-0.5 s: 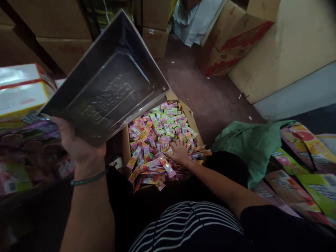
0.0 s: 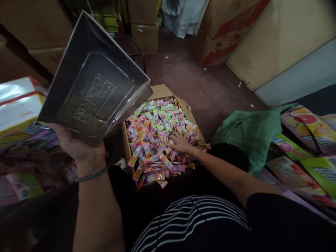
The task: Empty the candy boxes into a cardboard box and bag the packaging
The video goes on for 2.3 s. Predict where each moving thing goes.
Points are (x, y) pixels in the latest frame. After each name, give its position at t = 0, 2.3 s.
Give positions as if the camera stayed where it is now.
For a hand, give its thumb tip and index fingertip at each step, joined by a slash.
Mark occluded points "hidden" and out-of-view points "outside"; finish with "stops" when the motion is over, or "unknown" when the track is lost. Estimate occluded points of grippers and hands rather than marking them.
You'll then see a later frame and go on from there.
candy box with dark interior and clear tray: (94, 83) outside
pile of colorful candy packets: (160, 140) (310, 127)
left hand: (43, 123)/(63, 94) outside
right hand: (168, 143)/(169, 138) outside

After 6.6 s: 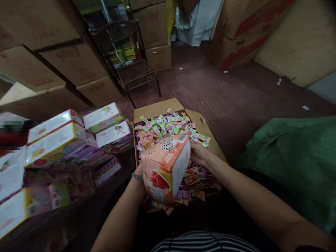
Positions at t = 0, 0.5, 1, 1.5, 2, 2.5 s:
peach-colored grapefruit candy box: (166, 168) (167, 148) (168, 132) (185, 126) (191, 125) (274, 119)
pile of colorful candy packets: (171, 133) (171, 133) (171, 133) (171, 133) (171, 133) (174, 157)

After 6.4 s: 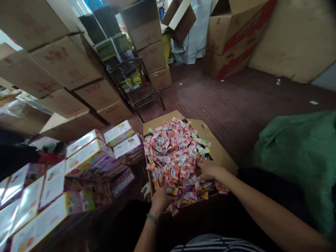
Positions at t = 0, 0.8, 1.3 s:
right hand: (197, 179)/(197, 165) (170, 140)/(168, 134) (170, 135)/(170, 133)

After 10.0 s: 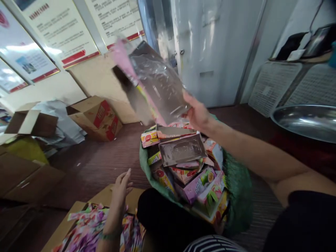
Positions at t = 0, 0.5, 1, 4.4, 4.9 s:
pink-purple passion fruit candy box: (150, 84) (179, 119) (165, 135) (208, 134) (208, 134)
green woven sack: (197, 178) (194, 157) (190, 151) (185, 151) (178, 146)
left hand: (130, 170)/(130, 173) (137, 142)/(145, 146) (144, 150)/(143, 152) (151, 176)/(145, 165) (150, 157)/(149, 153)
right hand: (181, 91)/(174, 95) (169, 95)/(171, 97) (152, 130)/(158, 125) (216, 146)/(217, 131) (194, 154)/(190, 141)

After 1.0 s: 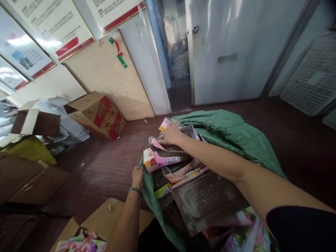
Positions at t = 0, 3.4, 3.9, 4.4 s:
peach-colored grapefruit candy box: (207, 196) (207, 196) (205, 166) hidden
pink-purple passion fruit candy box: (173, 147) (285, 195) stops
green woven sack: (210, 175) (198, 164) (189, 157) (211, 168)
left hand: (145, 165)/(144, 168) (153, 217)/(145, 196) (151, 194)/(150, 184) (163, 214)/(165, 197)
right hand: (155, 141)/(163, 133) (287, 208)/(281, 168) (215, 175)/(209, 156) (214, 168)/(214, 160)

